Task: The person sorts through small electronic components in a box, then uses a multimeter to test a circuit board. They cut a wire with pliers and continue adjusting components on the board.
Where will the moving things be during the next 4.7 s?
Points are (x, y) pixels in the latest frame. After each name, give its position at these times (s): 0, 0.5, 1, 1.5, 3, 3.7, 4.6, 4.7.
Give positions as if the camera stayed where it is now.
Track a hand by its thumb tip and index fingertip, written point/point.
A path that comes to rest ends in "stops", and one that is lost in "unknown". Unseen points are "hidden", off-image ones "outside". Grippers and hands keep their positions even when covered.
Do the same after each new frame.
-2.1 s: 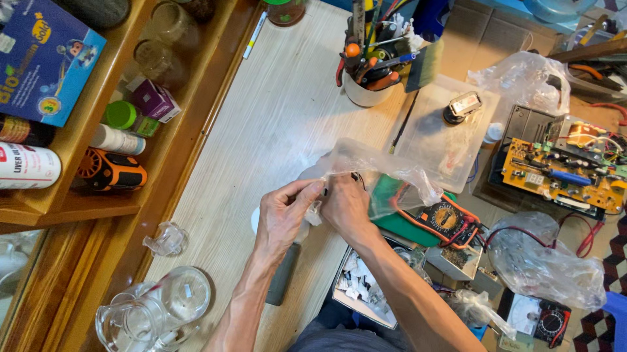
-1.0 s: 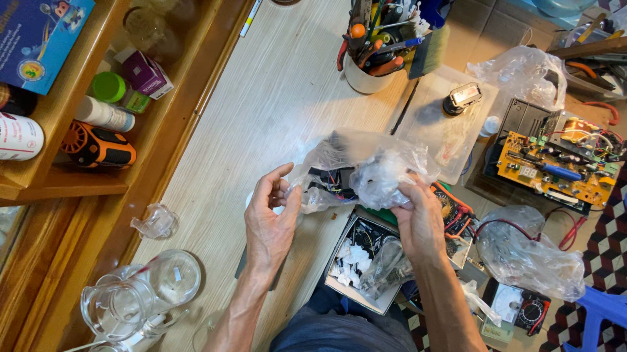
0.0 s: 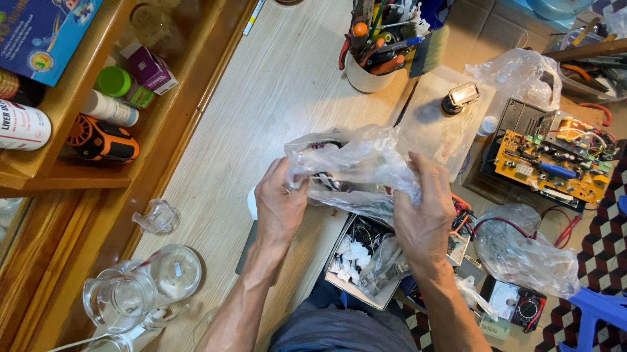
small clear plastic bag of wired parts: (355, 166) (350, 196) (346, 239) (327, 265) (324, 241) (324, 241) (335, 233) (343, 246)
left hand: (305, 173)/(303, 155) (285, 200)/(295, 196) (302, 243)/(309, 211) (288, 267)/(271, 218) (280, 258)/(266, 210) (286, 257)/(270, 208) (352, 299)/(366, 253) (372, 331)/(402, 289)
right hand: (401, 189)/(415, 154) (430, 201)/(420, 186) (391, 267)/(392, 228) (361, 263)/(367, 253) (323, 231)/(321, 223) (319, 237)/(314, 223) (332, 277)/(330, 248) (346, 265)/(347, 240)

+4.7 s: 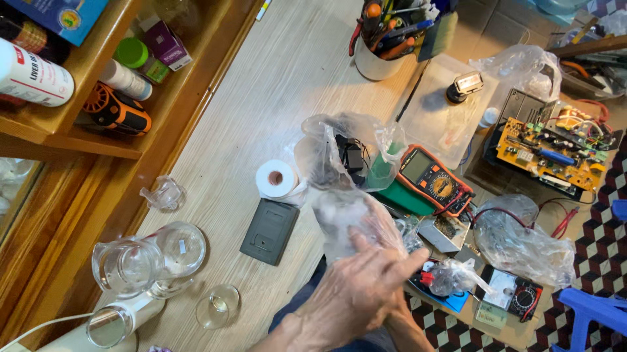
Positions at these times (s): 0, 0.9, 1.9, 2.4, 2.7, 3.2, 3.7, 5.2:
large clear plastic bag of black parts: (350, 152) (352, 144) (351, 136) (383, 153) (394, 227) (379, 237) (365, 229) (379, 249)
small clear plastic bag of wired parts: (351, 220) (324, 144) (317, 132) (348, 137) (378, 212) (364, 224) (358, 221) hidden
left hand: (383, 290)/(416, 244) (331, 176)/(332, 166) (334, 174)/(328, 138) (350, 160)/(363, 150) (380, 232)/(383, 214) (374, 270)/(373, 244) (372, 266)/(372, 243) (369, 220)/(377, 211)
right hand: (354, 238)/(355, 216) (317, 160)/(316, 155) (339, 158)/(340, 154) (414, 188)/(403, 175) (400, 229)/(398, 214) (387, 251)/(393, 233) (379, 231)/(388, 209) (412, 243)/(428, 230)

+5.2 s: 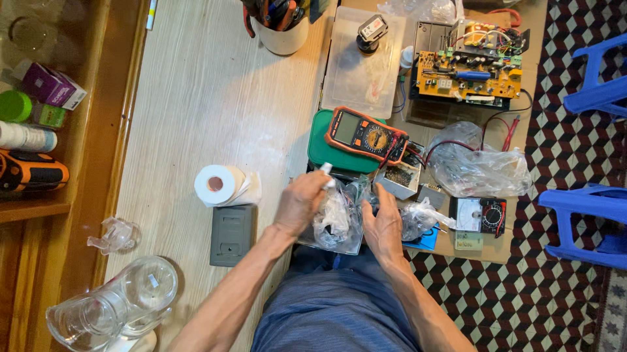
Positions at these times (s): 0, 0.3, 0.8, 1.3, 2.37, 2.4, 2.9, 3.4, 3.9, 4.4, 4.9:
large clear plastic bag of black parts: (338, 217) (334, 230) (336, 225) (327, 198) (326, 206) stops
small knotted plastic bag: (419, 218) (419, 218) (419, 218) (419, 218) (443, 218) (448, 218) (469, 221) (451, 262) (414, 293) (408, 278) (413, 266)
small white plastic piece: (326, 172) (340, 179) hidden hidden hidden hidden hidden hidden hidden hidden hidden
left hand: (321, 193)/(326, 181) (337, 200)/(340, 189) (351, 189)/(350, 190) (332, 228)/(336, 212) (385, 256)/(381, 247) (390, 258)/(386, 249) (438, 268)/(430, 260) (444, 261)/(422, 248) (397, 284)/(399, 280) (393, 268)/(387, 262) (410, 257)/(389, 238)
right hand: (366, 201)/(378, 183) (351, 216)/(355, 198) (364, 205)/(371, 189) (347, 213)/(348, 197) (451, 215)/(445, 207) (456, 213)/(449, 206) (473, 211)/(456, 208) (456, 261)/(444, 251) (395, 237)/(395, 214) (393, 232)/(394, 221) (392, 233)/(396, 221)

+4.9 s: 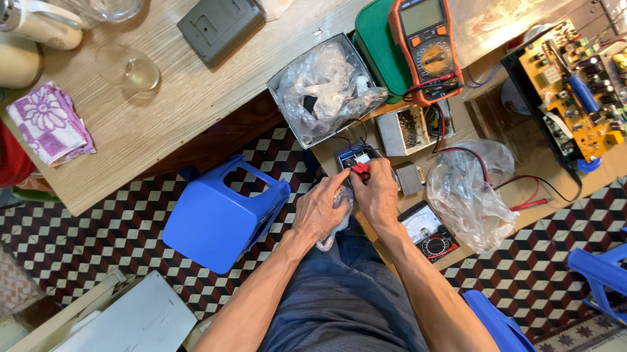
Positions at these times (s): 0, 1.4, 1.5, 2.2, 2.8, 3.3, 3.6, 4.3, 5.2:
small knotted plastic bag: (339, 207) (331, 254) (328, 250) (299, 125) (287, 89) (305, 84) (308, 89) (302, 94) (294, 94)
red and black plastic connector pieces: (360, 171) (361, 214) (359, 209) (338, 75) (338, 84) stops
left hand: (345, 200)/(345, 169) (355, 233)/(353, 225) (350, 230)/(349, 225) (323, 90)/(316, 98) (284, 59)/(305, 62) (297, 85)/(305, 47) (301, 84)/(304, 53) (295, 94)/(285, 78) (353, 181)/(332, 167)
right hand: (353, 171)/(366, 166) (358, 222)/(359, 210) (357, 217)/(356, 204) (412, 164)/(401, 157) (414, 197)/(405, 191) (417, 206)/(409, 202) (413, 203)/(404, 199) (415, 207)/(410, 201) (365, 185)/(383, 177)

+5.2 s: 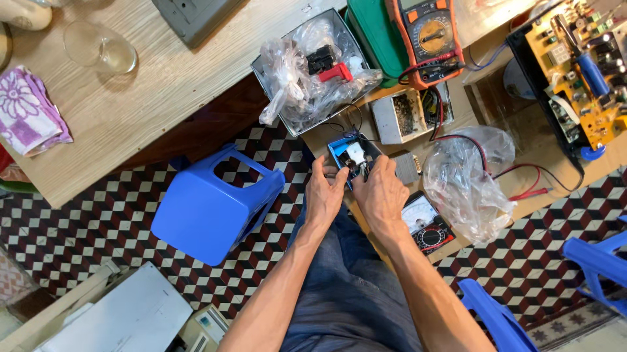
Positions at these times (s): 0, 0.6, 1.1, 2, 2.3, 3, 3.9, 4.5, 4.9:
white plug with coiled cord: (357, 154) (360, 156) (410, 163) (428, 176) (429, 176) (432, 181) (425, 183) (424, 182) (417, 179)
left hand: (346, 170)/(325, 156) (347, 170)/(327, 154) (343, 172)/(324, 155) (347, 181)/(347, 183) (354, 188)/(351, 189) (333, 167)/(331, 165) (346, 159)/(330, 157) (342, 146)/(333, 155) (346, 150)/(342, 155)
right hand: (359, 175)/(378, 167) (370, 173)/(380, 154) (406, 183)/(410, 167) (415, 194)/(411, 181) (416, 194)/(412, 180) (418, 199)/(416, 189) (410, 200)/(407, 189) (407, 198)/(405, 187) (400, 195)/(399, 186)

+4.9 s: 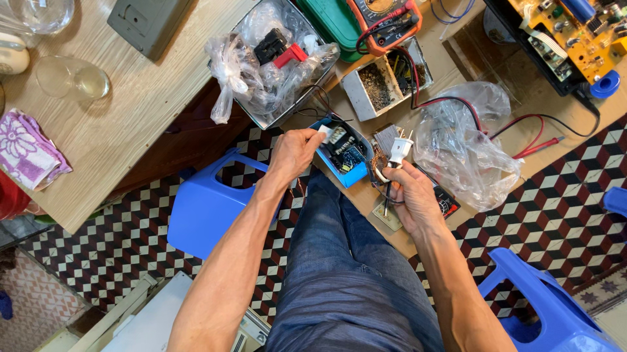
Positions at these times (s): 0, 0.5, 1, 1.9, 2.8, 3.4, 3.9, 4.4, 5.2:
white plug with coiled cord: (400, 150) (395, 149) (412, 156) (407, 151) (410, 155) (413, 162) (419, 163) (411, 160) (414, 158)
small blue circuit board: (347, 156) (347, 156) hidden hidden (345, 159) (340, 154) (334, 136) stops
left hand: (322, 133)/(321, 138) (344, 158)/(345, 161) (350, 156)/(347, 150) (363, 163)/(350, 155) (339, 164)/(323, 144) (327, 157)/(319, 157) (341, 154)/(338, 149) (351, 192)/(353, 177) (349, 195)/(344, 166)
right hand: (386, 169)/(384, 160) (383, 169)/(380, 159) (399, 174)/(396, 165) (394, 170)/(390, 160) (397, 174)/(394, 165) (400, 180)/(399, 171) (405, 182)/(404, 174) (397, 177)/(396, 170) (400, 176)/(400, 169)

